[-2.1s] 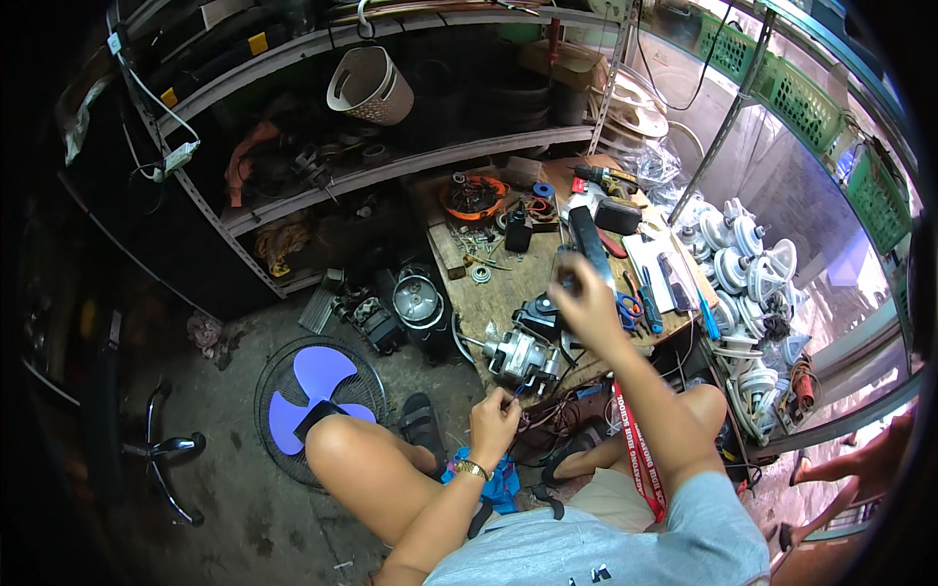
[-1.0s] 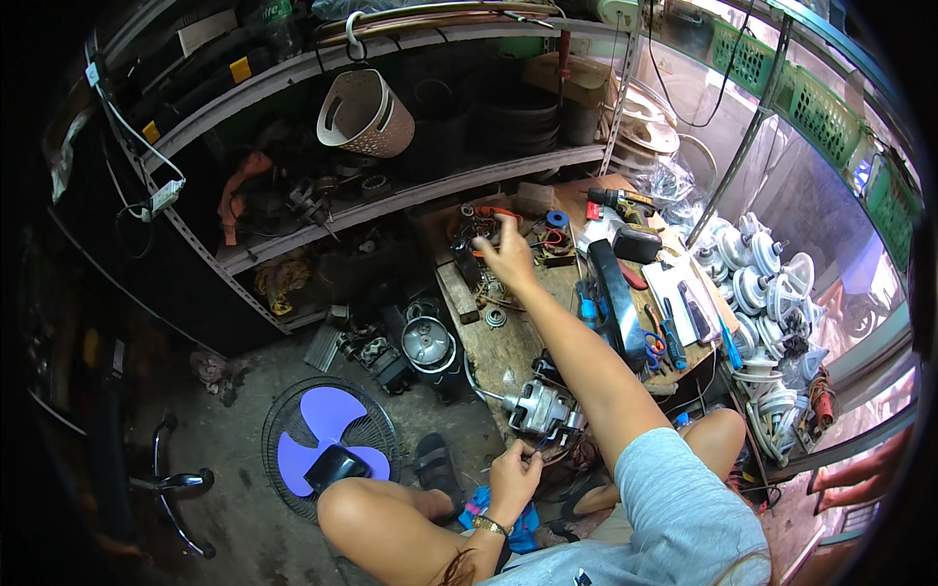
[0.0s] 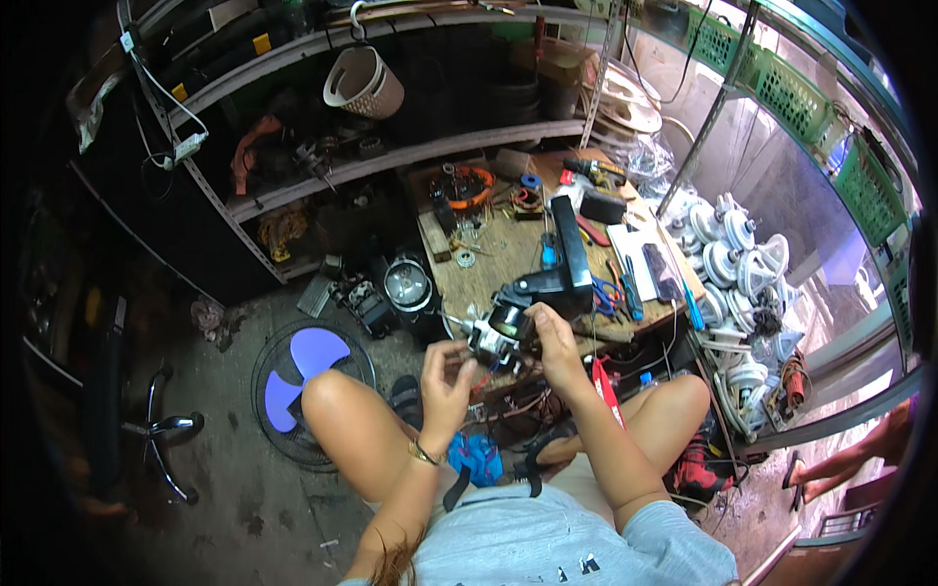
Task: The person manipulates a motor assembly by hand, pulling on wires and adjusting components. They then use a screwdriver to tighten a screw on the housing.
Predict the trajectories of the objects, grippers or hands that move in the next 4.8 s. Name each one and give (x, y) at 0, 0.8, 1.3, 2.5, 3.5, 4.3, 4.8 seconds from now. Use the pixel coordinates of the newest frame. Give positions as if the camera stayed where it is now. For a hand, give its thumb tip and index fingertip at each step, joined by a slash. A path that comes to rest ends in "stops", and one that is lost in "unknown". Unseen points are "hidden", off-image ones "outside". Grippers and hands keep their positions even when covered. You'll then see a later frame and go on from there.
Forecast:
roll of black electrical tape: (511, 321) (519, 401) (529, 436) (520, 415) (494, 393) (480, 398) (472, 395)
left hand: (474, 363)/(467, 350) (504, 409)/(501, 403) (512, 422)/(510, 417) (483, 391)/(473, 381) (481, 377)/(478, 374) (464, 371)/(467, 381) (464, 375)/(461, 377)
right hand: (538, 309)/(523, 321) (529, 406)/(530, 403) (545, 422)/(532, 409) (511, 400)/(512, 395) (486, 373)/(489, 371) (473, 379)/(472, 382) (470, 379)/(468, 380)

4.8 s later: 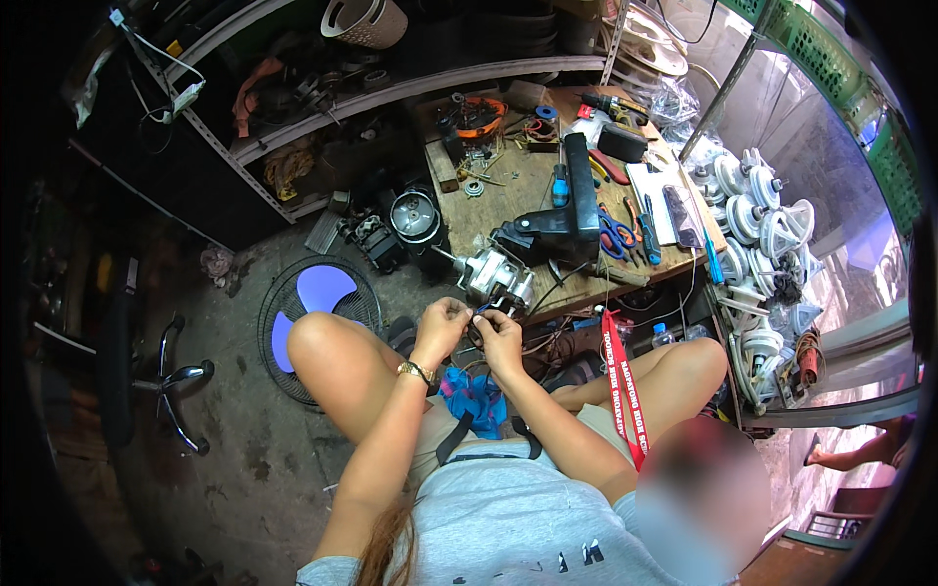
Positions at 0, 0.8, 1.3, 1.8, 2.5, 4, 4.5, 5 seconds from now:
roll of black electrical tape: (476, 333) (490, 327) hidden hidden (476, 335) hidden (462, 335) (463, 318)
right hand: (475, 315)/(473, 316) (496, 327)/(496, 309) (436, 278)/(434, 272) (443, 300)/(429, 281) (472, 358)/(486, 333) (426, 298)/(420, 269) (474, 354)/(477, 324) (475, 318)/(472, 309)

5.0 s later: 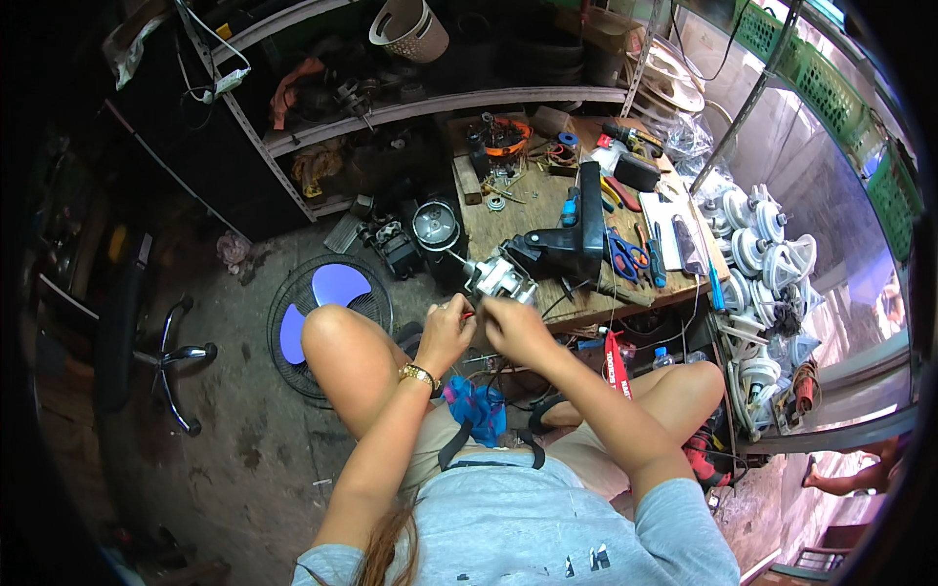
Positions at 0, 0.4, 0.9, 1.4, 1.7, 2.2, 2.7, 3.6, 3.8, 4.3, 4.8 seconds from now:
roll of black electrical tape: (477, 321) (479, 308) (482, 293) (492, 356) (493, 351) (493, 340) (494, 328) (487, 308) (485, 303) (498, 357) (497, 356)
right hand: (488, 322)/(486, 313) (450, 298)/(447, 285) (484, 294)/(498, 263) (489, 364)/(494, 345) (482, 318)/(481, 306) (450, 286)/(443, 271) (499, 355)/(501, 337) (465, 289)/(460, 275) (491, 305)/(486, 287) (495, 353)/(491, 339) (456, 299)/(453, 287)

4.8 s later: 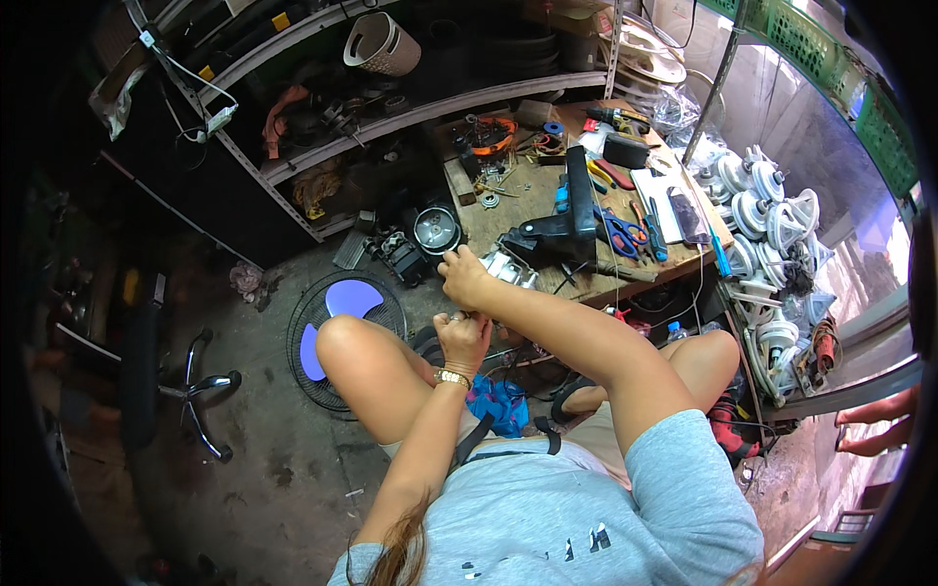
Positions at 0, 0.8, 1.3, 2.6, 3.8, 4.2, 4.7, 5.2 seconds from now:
roll of black electrical tape: (506, 349) (506, 348) hidden hidden (487, 296) (499, 324) (490, 325) (487, 320)
left hand: (487, 320)/(484, 320) (487, 313)/(485, 312) (492, 318)/(484, 316) (482, 313)/(475, 310) (472, 312)/(474, 313) (472, 306)/(477, 315) (480, 316)/(474, 314) (481, 309)/(475, 310)
right hand: (460, 300)/(457, 289) (510, 358)/(505, 340) (467, 298)/(460, 287) (492, 310)/(491, 301) (492, 300)/(491, 277) (494, 335)/(502, 314) (562, 288)/(568, 277) (620, 238)/(627, 222)

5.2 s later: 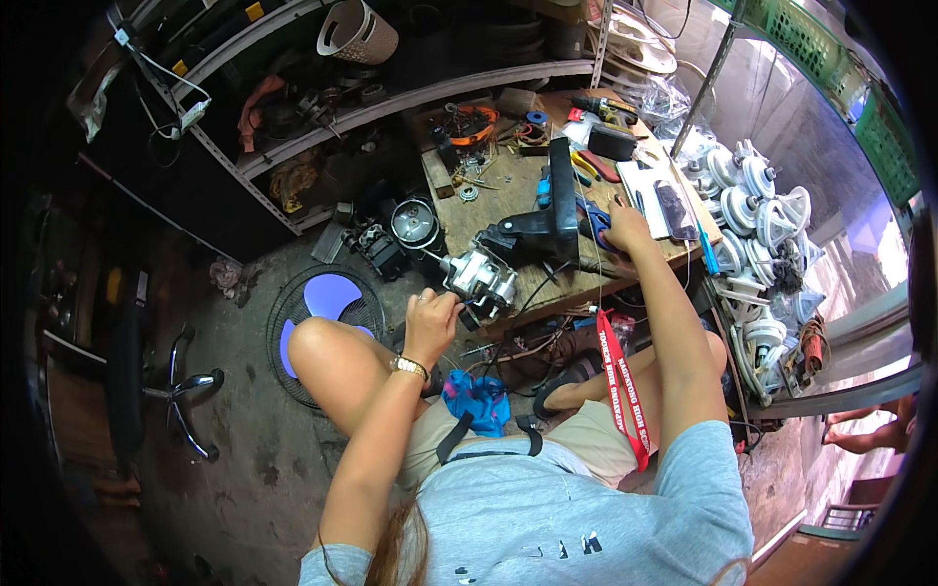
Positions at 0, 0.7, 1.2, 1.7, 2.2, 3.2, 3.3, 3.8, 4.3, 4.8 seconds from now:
roll of black electrical tape: (467, 318) (471, 320) (475, 332) (475, 338) (485, 339) (502, 340) (515, 333) (545, 287) (571, 245) (592, 210)
blue-handled scissors: (599, 223) (645, 242) (546, 307) (527, 305) (592, 264) (623, 223) stops
left hand: (461, 306)/(455, 308) (462, 310)/(458, 308) (482, 327)/(462, 307) (482, 329)/(460, 298) (479, 336)/(464, 299) (491, 317)/(479, 298) (487, 314)/(481, 298) (478, 310)/(477, 307) (471, 318)/(465, 312) (463, 322)/(458, 318)
right hand: (607, 233)/(615, 217) (654, 262)/(644, 235) (567, 318)/(558, 290) (551, 312)/(539, 288) (607, 272)/(587, 246) (492, 349)/(497, 318) (506, 340)/(512, 316) (621, 222)/(618, 201) (488, 332)/(486, 327) (471, 314)/(471, 315)

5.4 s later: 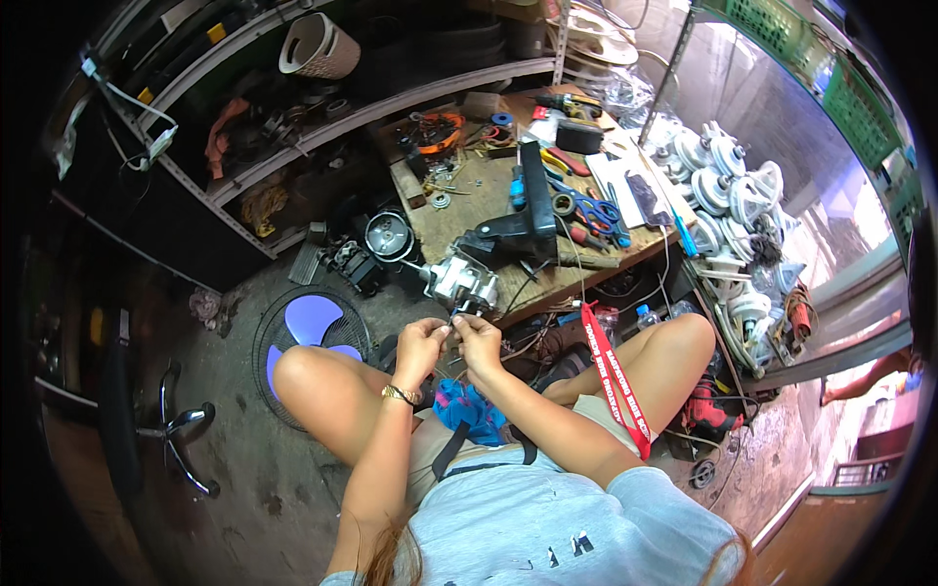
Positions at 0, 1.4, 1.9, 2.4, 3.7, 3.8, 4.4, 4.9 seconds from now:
left hand: (445, 327)/(446, 331) (423, 328)/(430, 310) (459, 287)/(448, 260) (475, 264)/(463, 265) (468, 257)/(464, 254) (467, 254)/(464, 249) (458, 255)/(458, 246) (461, 263)/(455, 244)
right hand: (454, 316)/(450, 318) (468, 365)/(461, 332) (486, 259)/(481, 243) (483, 254)/(479, 239) (474, 259)/(467, 242) (474, 257)/(464, 239) (475, 184)/(477, 186) (477, 176)/(478, 176)

